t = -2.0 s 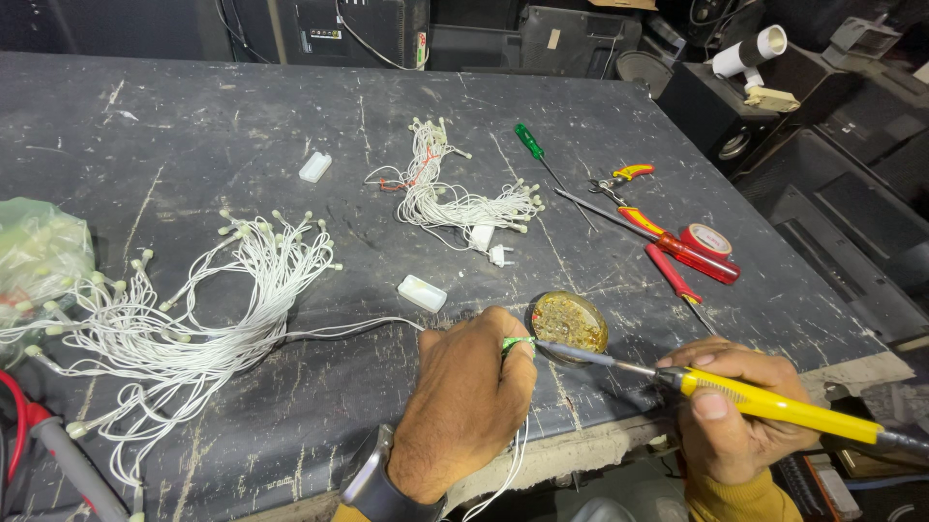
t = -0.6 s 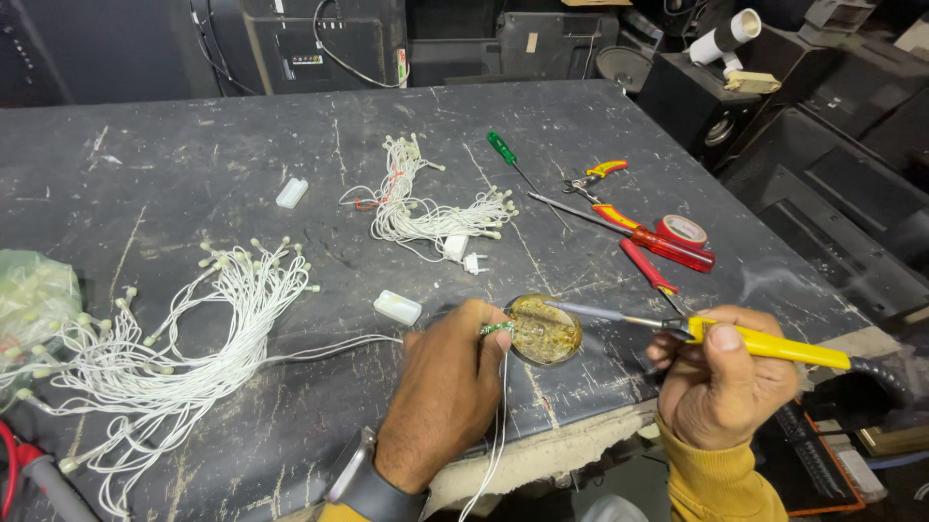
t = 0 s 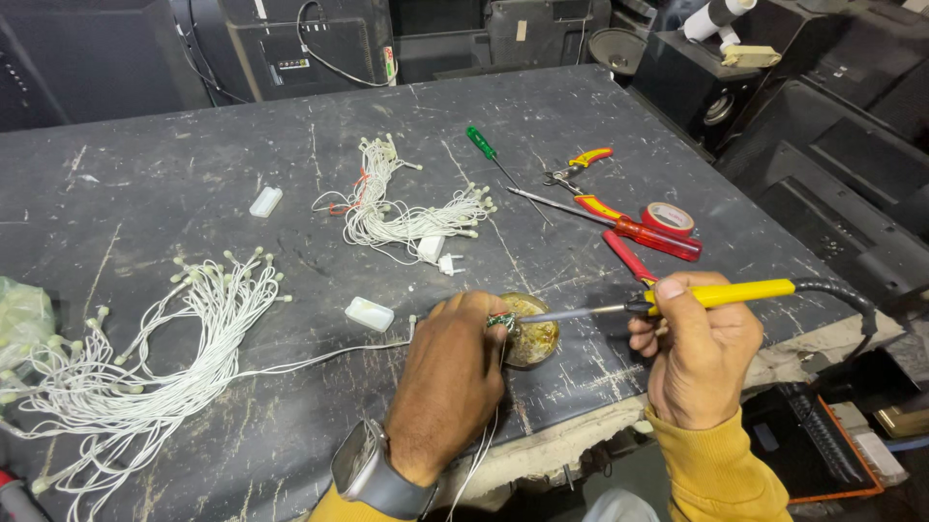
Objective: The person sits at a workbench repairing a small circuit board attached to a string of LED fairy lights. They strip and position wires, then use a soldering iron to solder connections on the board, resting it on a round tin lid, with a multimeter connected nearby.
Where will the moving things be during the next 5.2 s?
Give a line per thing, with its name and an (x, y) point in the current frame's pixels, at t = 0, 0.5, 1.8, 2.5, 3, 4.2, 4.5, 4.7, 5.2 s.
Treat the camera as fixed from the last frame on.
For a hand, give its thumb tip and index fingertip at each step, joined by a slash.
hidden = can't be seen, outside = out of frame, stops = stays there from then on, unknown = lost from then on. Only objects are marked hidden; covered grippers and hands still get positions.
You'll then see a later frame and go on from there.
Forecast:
yellow-handled soldering iron: (688, 297) (686, 297) (673, 334) (661, 331) (660, 331) (706, 319) (868, 393) outside outside
small green circuit board: (501, 320) (508, 321) (505, 314) (508, 314) (507, 312) (501, 312) (497, 312) (493, 313) (454, 308)
thin white lead wire: (485, 442) (488, 445) (488, 442) (487, 446) (487, 444) (481, 445) (481, 443) (479, 443) (462, 435)
left hand: (500, 330)/(501, 315) (503, 332)/(499, 312) (501, 325)/(494, 313) (499, 325)/(493, 315) (498, 322)/(494, 318) (494, 326)/(490, 314) (494, 324)/(487, 310) (495, 325)/(488, 311) (492, 332)/(481, 321)
right hand: (672, 283)/(665, 287) (675, 283)/(669, 286) (687, 329)/(681, 318) (675, 322)/(671, 315) (674, 317)/(670, 313) (751, 305)/(718, 304) (897, 404)/(863, 391) outside outside/(923, 454)

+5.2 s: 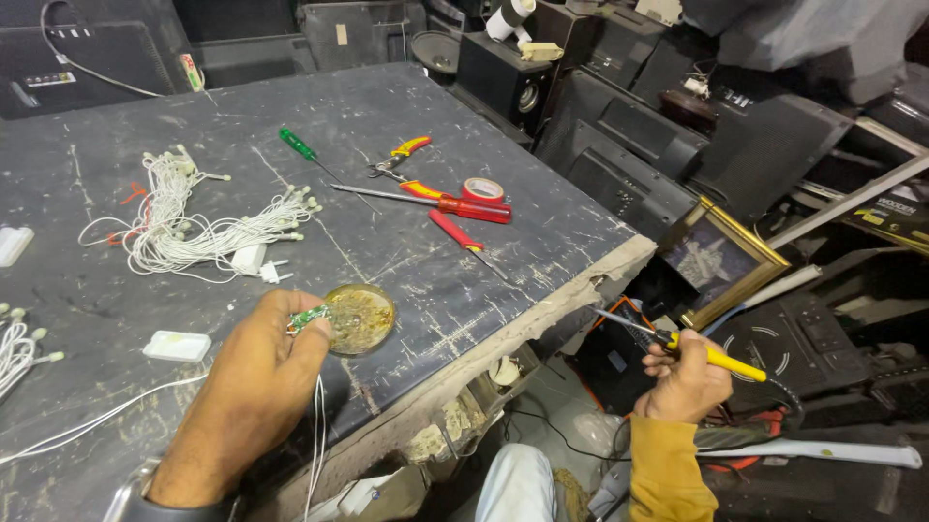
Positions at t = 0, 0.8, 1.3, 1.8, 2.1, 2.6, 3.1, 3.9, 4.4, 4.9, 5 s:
yellow-handled soldering iron: (685, 345) (597, 336) stops
small green circuit board: (306, 318) (268, 368) (262, 372) (243, 403) (231, 422) stops
thin white lead wire: (321, 435) (337, 430) hidden hidden hidden hidden hidden outside outside outside outside
left hand: (328, 323)/(319, 316) (206, 405)/(240, 373) (208, 400)/(222, 372) (129, 496)/(114, 480) outside outside outside outside outside outside outside
right hand: (694, 334)/(684, 333) (534, 361)/(531, 365) (414, 447)/(416, 438) outside outside outside outside outside outside/(425, 479) (435, 520)/(420, 505) (438, 518)/(427, 506)

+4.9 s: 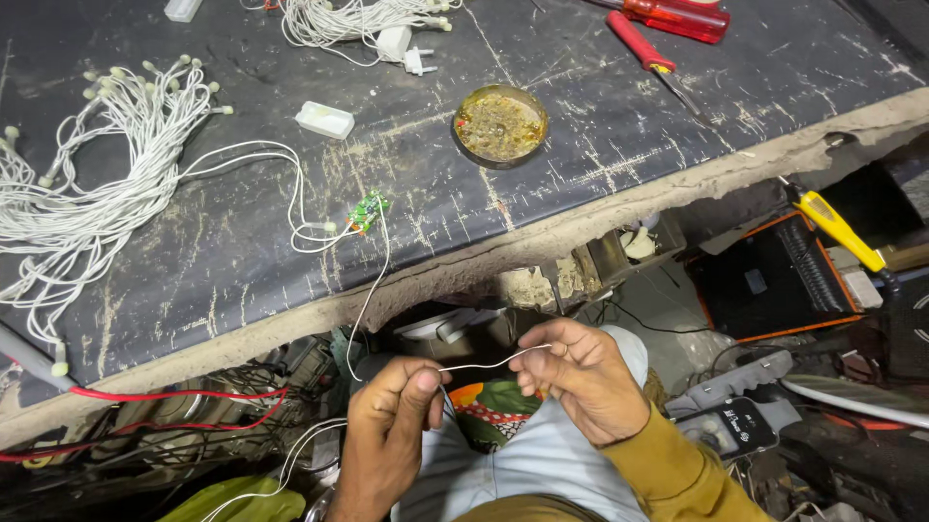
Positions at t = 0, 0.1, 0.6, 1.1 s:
thin white lead wire: (491, 364) (486, 367) (523, 367) (508, 361)
left hand: (431, 373)/(448, 383) (436, 373)/(451, 377) (510, 396)/(508, 358) (494, 383)/(489, 363)
right hand: (536, 357)/(523, 342) (538, 357)/(529, 345) (531, 379)/(528, 354) (531, 366)/(529, 342)

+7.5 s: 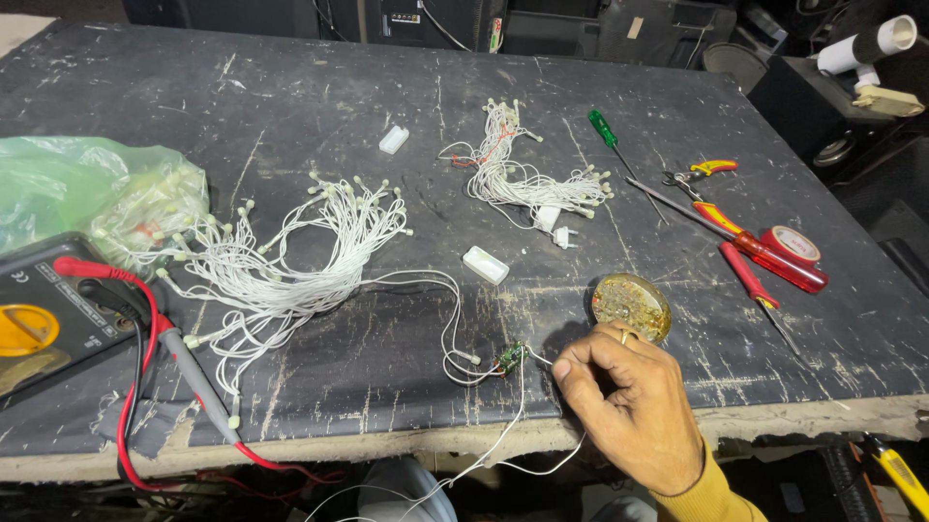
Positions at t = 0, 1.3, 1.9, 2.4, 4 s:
yellow-handled soldering iron: (899, 470) (899, 470) (899, 470) (899, 470) (780, 409)
thin white lead wire: (563, 461) (571, 436) (588, 420) (568, 450) (511, 398)
left hand: (385, 489)/(348, 459) (575, 458)/(561, 425) (565, 452)/(576, 421) (564, 470)/(552, 452) (525, 378)/(520, 377)
right hand: (566, 368)/(572, 371) (574, 444)/(583, 437) (609, 430)/(595, 401) (592, 446)/(584, 438) (754, 437)/(760, 431)

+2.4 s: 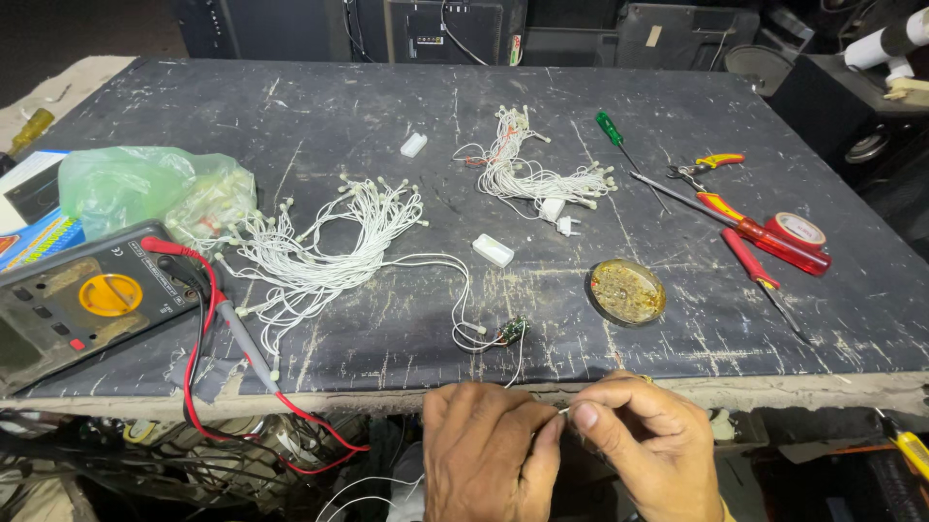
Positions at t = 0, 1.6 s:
yellow-handled soldering iron: (913, 451) (796, 395)
thin white lead wire: (565, 410) (513, 363)
left hand: (556, 422)/(545, 404) (526, 348)/(520, 344)
right hand: (590, 411)/(583, 406) (772, 426)/(779, 422)

